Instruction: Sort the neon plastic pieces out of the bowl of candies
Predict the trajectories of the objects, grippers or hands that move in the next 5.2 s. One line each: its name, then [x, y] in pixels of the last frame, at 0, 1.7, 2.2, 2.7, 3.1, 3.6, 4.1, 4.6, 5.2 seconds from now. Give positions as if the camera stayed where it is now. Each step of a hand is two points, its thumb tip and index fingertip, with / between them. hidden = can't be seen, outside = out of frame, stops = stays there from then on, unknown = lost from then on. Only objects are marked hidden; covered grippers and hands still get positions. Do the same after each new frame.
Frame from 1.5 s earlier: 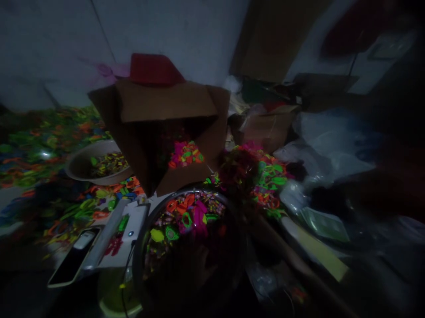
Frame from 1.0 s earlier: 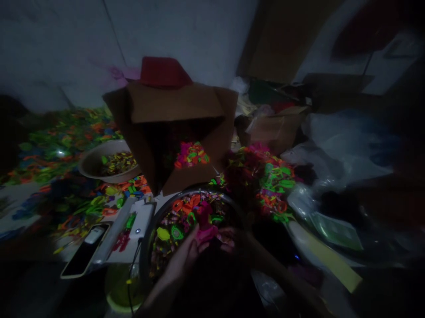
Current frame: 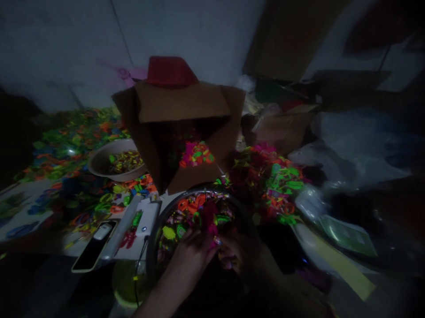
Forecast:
magenta plastic piece: [212, 238] [260, 197] hidden hidden hidden hidden hidden hidden hidden
orange plastic piece: hidden hidden hidden [239, 230] [229, 234] [229, 240] [231, 246] hidden hidden
left hand: [213, 243]/[216, 244] [224, 238]/[226, 235] [231, 235]/[236, 229] [237, 233]/[241, 231] [235, 237]/[231, 234] [233, 242]/[229, 239] [230, 246]/[230, 244] [167, 231]/[175, 225] [179, 237]/[173, 240]
right hand: [229, 252]/[216, 240] [292, 204]/[286, 203] unknown

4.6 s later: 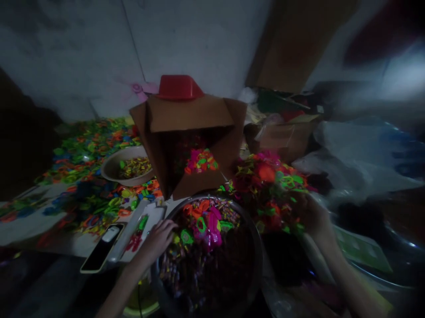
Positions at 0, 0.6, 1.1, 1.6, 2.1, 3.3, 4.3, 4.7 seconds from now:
neon yellow plastic piece: [175, 238] [182, 237] [204, 253] [206, 256] [207, 263] hidden hidden hidden
neon green plastic piece: [187, 237] [187, 237] [187, 237] [187, 237] [187, 237] [187, 237] [211, 250] [207, 251]
left hand: [173, 234]/[180, 229] [184, 240]/[178, 242] [213, 263]/[207, 249] [212, 261]/[211, 252] [212, 263]/[217, 260] [188, 233]/[186, 229] [218, 255]/[215, 247] [217, 258]/[209, 248]

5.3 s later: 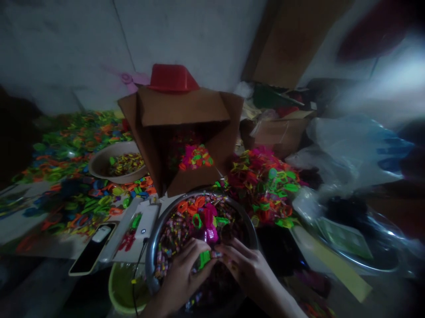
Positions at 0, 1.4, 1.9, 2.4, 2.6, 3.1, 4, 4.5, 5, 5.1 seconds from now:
neon green plastic piece: [197, 221] [199, 227] [207, 239] [208, 241] [206, 242] [205, 248] [213, 283] [259, 153] hidden hidden
orange plastic piece: [183, 208] [183, 208] [183, 208] [183, 208] [183, 208] [183, 208] [183, 208] [185, 205] [203, 219] [210, 224]
left hand: [212, 259]/[213, 256] [202, 229]/[200, 228] [216, 243]/[211, 236] [216, 246]/[211, 235] [214, 246]/[210, 237] [213, 250]/[214, 243] [217, 276]/[216, 283] [183, 204]/[184, 200] [207, 220]/[206, 217] [214, 225]/[212, 223]
right hand: [225, 258]/[212, 251] [220, 240]/[217, 232] [222, 244]/[215, 233] [226, 247]/[208, 236] [224, 249]/[206, 238] [222, 255]/[206, 247] [221, 270]/[215, 260] [282, 201]/[276, 196] [239, 231]/[234, 226] [233, 235]/[226, 227]

